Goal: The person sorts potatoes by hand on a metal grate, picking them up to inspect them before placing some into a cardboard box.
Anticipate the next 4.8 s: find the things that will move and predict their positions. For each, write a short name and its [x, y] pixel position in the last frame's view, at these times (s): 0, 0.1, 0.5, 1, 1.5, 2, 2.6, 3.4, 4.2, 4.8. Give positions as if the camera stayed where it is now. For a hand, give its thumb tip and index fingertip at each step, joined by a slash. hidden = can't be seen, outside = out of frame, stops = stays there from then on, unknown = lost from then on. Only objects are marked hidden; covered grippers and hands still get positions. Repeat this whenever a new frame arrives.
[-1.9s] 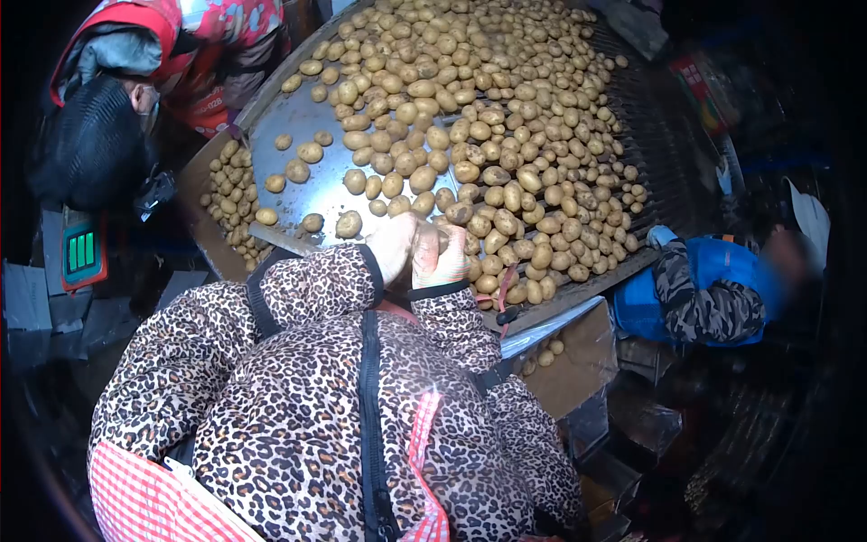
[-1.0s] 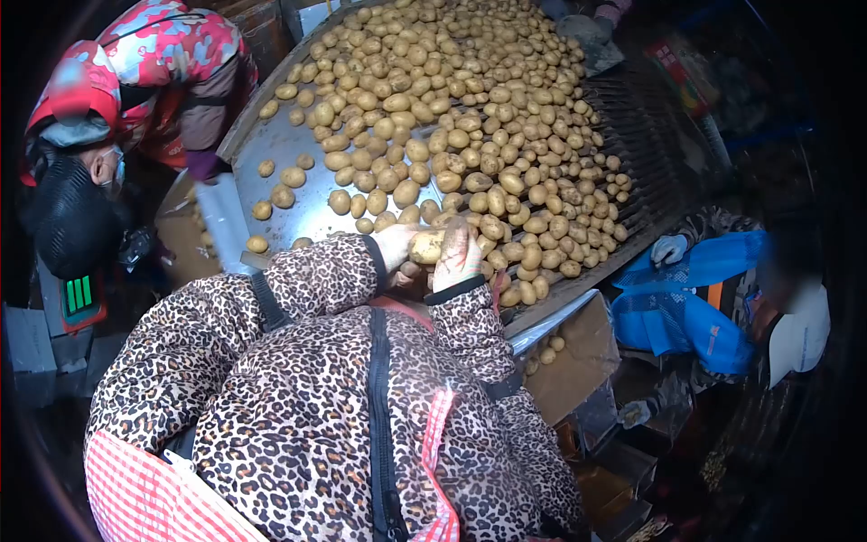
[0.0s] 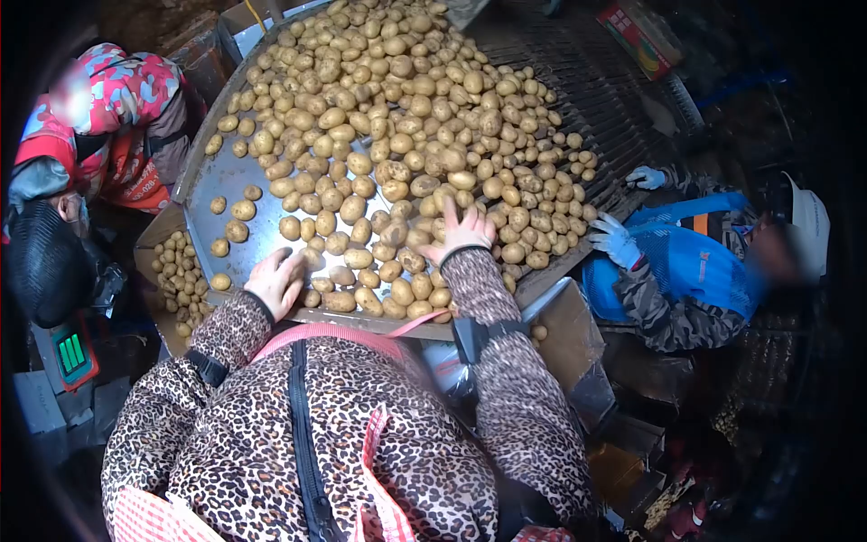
oval yellow potato: hidden hidden hidden hidden hidden hidden hidden [425, 239] [432, 318] hidden
left hand: [296, 286]/[298, 254] [285, 298]/[289, 267] [289, 302]/[287, 271] [282, 305]/[283, 273] [285, 306]/[283, 274] [283, 296]/[278, 265] [287, 293]/[282, 264] [304, 239]/[310, 204] [413, 318]/[433, 268] [335, 290]/[348, 269]
right hand: [427, 248]/[449, 198] [397, 218]/[419, 171] [328, 234]/[335, 193] [326, 222]/[332, 186] [413, 249]/[446, 218] [389, 276]/[398, 258] [382, 228]/[386, 197] [423, 253]/[432, 229] [428, 310]/[430, 290] [481, 247]/[506, 224]

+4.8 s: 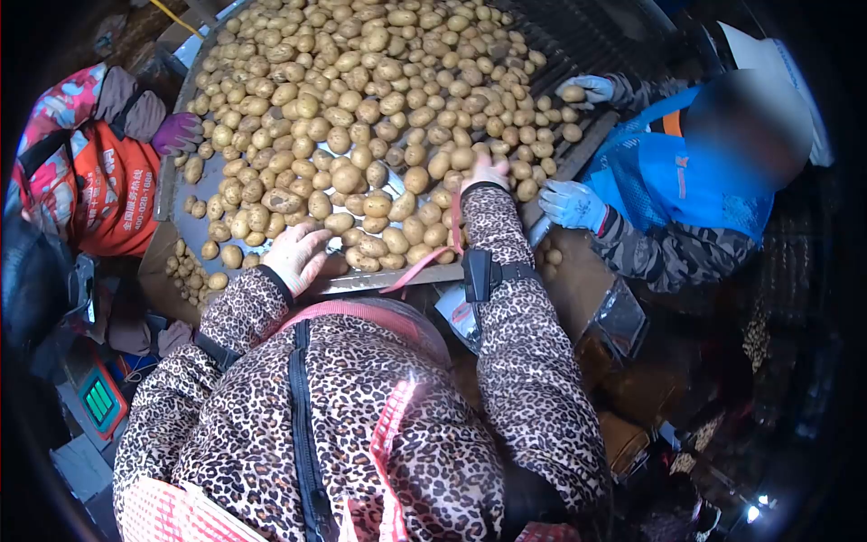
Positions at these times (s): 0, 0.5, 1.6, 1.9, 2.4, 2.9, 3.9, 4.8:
round yellow potato: hidden [367, 206] [327, 254] [354, 229] [368, 224] hidden hidden hidden
handful of potatoes: hidden hidden hidden hidden hidden hidden [304, 222] [273, 205]
oval yellow potato: hidden hidden hidden hidden hidden hidden [386, 160] [333, 174]
left hand: [321, 257]/[329, 233] [321, 251]/[311, 199] [304, 248]/[297, 220] [298, 222]/[298, 212] [286, 224]/[290, 215] [294, 234]/[317, 228] [293, 210]/[315, 198] [269, 186]/[306, 182]
right hand: [459, 178]/[480, 150] [378, 180]/[334, 205] [321, 260]/[330, 225] [350, 233]/[351, 197] [370, 199]/[350, 205] [318, 281]/[327, 228] [376, 167]/[392, 146] [326, 194]/[334, 149]

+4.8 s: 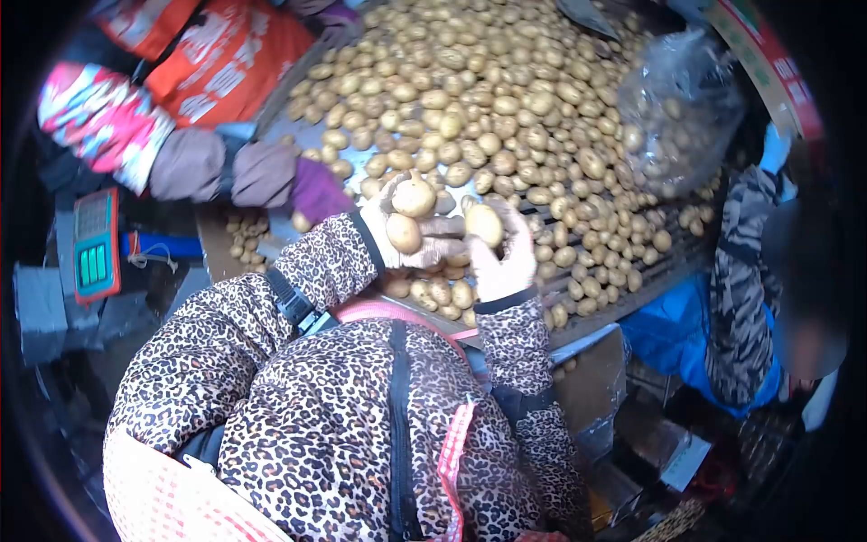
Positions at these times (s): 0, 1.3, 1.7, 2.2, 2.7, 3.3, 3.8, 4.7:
handful of potatoes: [409, 213] [435, 185] [477, 238] [424, 270] [482, 241] [492, 237] [503, 234] [231, 252]
small yellow potato: hidden hidden hidden [602, 295] [561, 273] hidden hidden hidden
left hand: [416, 196]/[447, 206] [434, 199]/[445, 190] [464, 234]/[469, 231] [443, 254]/[452, 251] [483, 249]/[483, 246] [545, 211]/[545, 208] [509, 208]/[525, 212] [215, 241]/[231, 230]
right hand: [468, 240]/[493, 200] [537, 312]/[540, 301] [571, 285]/[576, 276] [615, 284]/[603, 277] [561, 274]/[564, 255] [604, 309]/[612, 297] [590, 276]/[602, 264] [281, 257]/[278, 209]

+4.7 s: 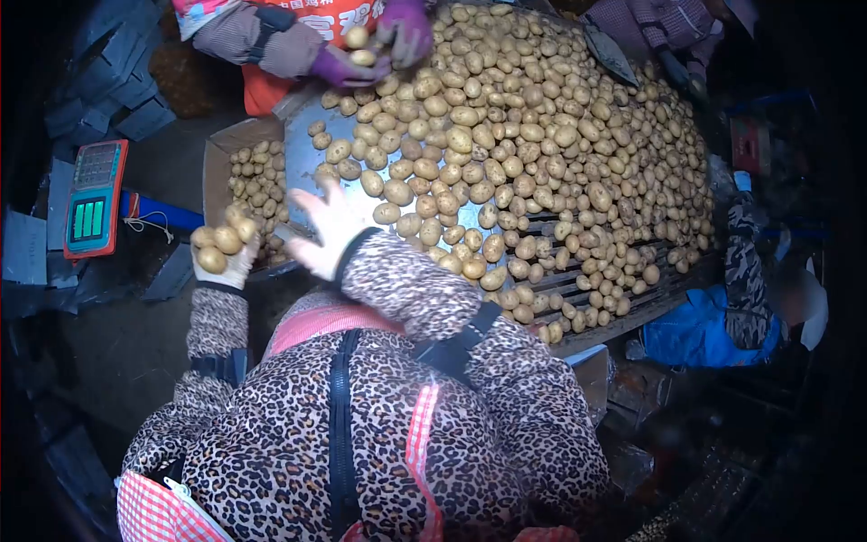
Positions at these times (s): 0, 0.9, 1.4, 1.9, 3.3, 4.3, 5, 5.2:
handful of potatoes: hidden hidden [438, 161] [461, 201] [212, 233] hidden hidden hidden
left hand: [206, 225]/[225, 217] [425, 172]/[418, 158] [437, 142]/[451, 146] [474, 184]/[476, 195] [186, 228]/[216, 216] [471, 217]/[458, 195] [534, 204]/[529, 195] [520, 213]/[520, 203]
right hand: [295, 247]/[300, 192] [502, 216]/[510, 201] [499, 234]/[501, 207] [530, 171]/[531, 157] [426, 173]/[427, 168] [560, 292]/[560, 287] [555, 251]/[557, 228] [574, 203]/[574, 191]

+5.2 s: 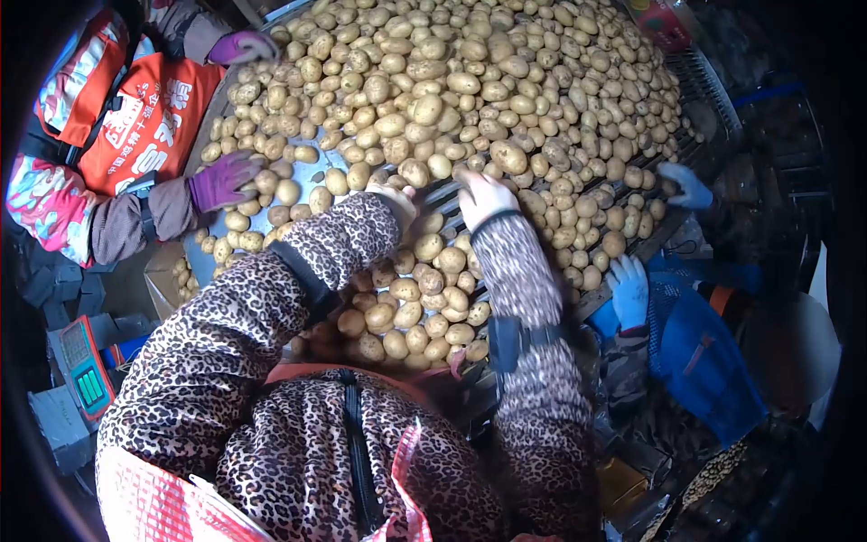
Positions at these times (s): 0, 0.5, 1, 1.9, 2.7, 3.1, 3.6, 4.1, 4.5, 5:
handful of potatoes: hidden [330, 247] [350, 177] [367, 185] [284, 272] [213, 313] hidden hidden hidden hidden
handful of small potatoes: hidden [470, 220] [479, 216] [494, 208] [378, 246] hidden hidden hidden hidden hidden
left hand: [402, 233]/[405, 216] [331, 227]/[355, 212] [351, 178]/[352, 170] [359, 189]/[370, 174] [266, 241]/[308, 235] [190, 303]/[220, 278] [179, 315]/[191, 313] [325, 340]/[338, 328] [302, 342]/[315, 326] [279, 358]/[292, 342]
right hand: [461, 193]/[461, 174] [478, 219]/[467, 197] [448, 214]/[466, 213] [494, 214]/[501, 201] [401, 214]/[366, 211] [209, 325]/[203, 282] [301, 294]/[306, 275] [415, 312]/[424, 295] [378, 305]/[386, 285] [380, 327]/[385, 309]

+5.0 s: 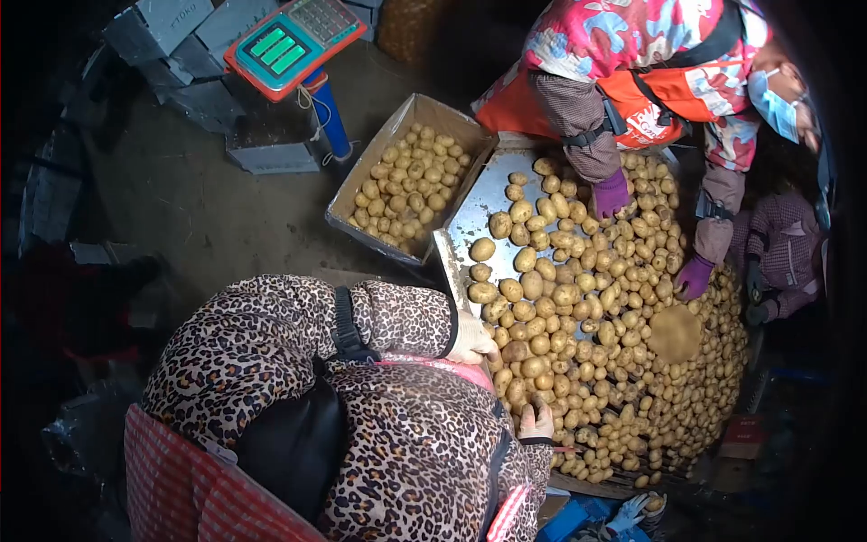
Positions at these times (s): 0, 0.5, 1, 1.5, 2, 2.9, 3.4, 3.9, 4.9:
yellow potato: hidden hidden hidden hidden hidden hidden hidden [648, 339] [611, 358]
left hand: [476, 360]/[492, 359] [501, 316]/[522, 309] [571, 347]/[589, 348] [536, 292]/[554, 280] [502, 324]/[532, 311] [540, 373]/[564, 379] [629, 357]/[631, 351] [650, 345]/[651, 340] [604, 373]/[603, 357]
right hand: [526, 407]/[534, 396] [516, 426]/[525, 419] [515, 437]/[527, 429] [523, 397]/[572, 391] [561, 375]/[576, 358] [610, 350]/[616, 345] [624, 428]/[621, 422] [622, 383]/[622, 381] [591, 448]/[588, 443]

